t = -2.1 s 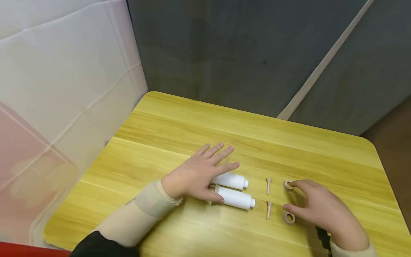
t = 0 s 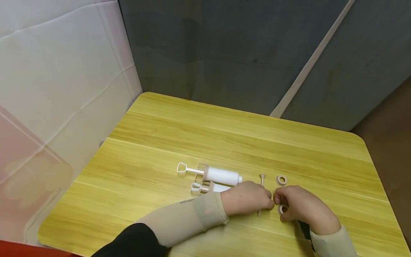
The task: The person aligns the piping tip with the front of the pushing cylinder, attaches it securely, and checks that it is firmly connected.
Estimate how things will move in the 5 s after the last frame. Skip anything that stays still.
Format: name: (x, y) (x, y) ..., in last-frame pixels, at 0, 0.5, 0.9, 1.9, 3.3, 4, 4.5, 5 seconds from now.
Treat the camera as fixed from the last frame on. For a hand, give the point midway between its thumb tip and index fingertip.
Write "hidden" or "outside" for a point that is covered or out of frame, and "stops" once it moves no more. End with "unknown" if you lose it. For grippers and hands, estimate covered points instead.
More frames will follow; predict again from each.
beige piping tip: (259, 211) (258, 212) (264, 208) (269, 190) (275, 194) (275, 193) (278, 194) (282, 193)
beige coupler ring: (283, 209) (283, 209) (282, 203) (280, 194) (275, 194) stops
left hand: (252, 207) (249, 205) (253, 203) (256, 191) (260, 194) stops
right hand: (272, 211) (272, 209) (270, 205) (270, 197) (266, 196) stops

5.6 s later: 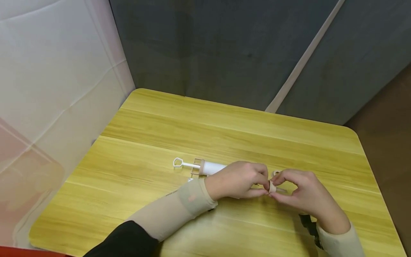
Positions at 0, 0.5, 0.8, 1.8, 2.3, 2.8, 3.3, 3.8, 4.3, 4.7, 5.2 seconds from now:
white piping syringe with short plunger: hidden hidden hidden (224, 190) (222, 190) (223, 187) (230, 183) stops
beige piping tip: (279, 190) (279, 189) (279, 189) (276, 189) (275, 189) (274, 191) (269, 193) stops
beige coupler ring: (272, 187) (273, 187) (271, 186) (269, 187) (269, 187) (266, 189) (262, 190) (258, 189) stops
left hand: (258, 190) (259, 190) (253, 188) (219, 192) (217, 192) (220, 187) (227, 182) stops
right hand: (263, 191) (263, 190) (262, 190) (260, 190) (257, 190) (256, 191) (252, 194) (249, 192) (249, 193) (247, 190) (247, 188)

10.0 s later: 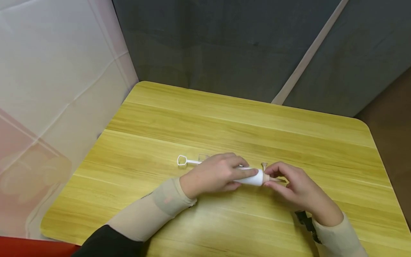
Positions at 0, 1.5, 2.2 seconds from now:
white piping syringe with short plunger: (240, 176) (239, 197) (239, 197)
beige piping tip: (276, 180) hidden (271, 202)
beige coupler ring: (266, 178) (263, 200) (262, 201)
left hand: (240, 177) (234, 198) (234, 197)
right hand: (256, 180) (252, 200) (270, 176)

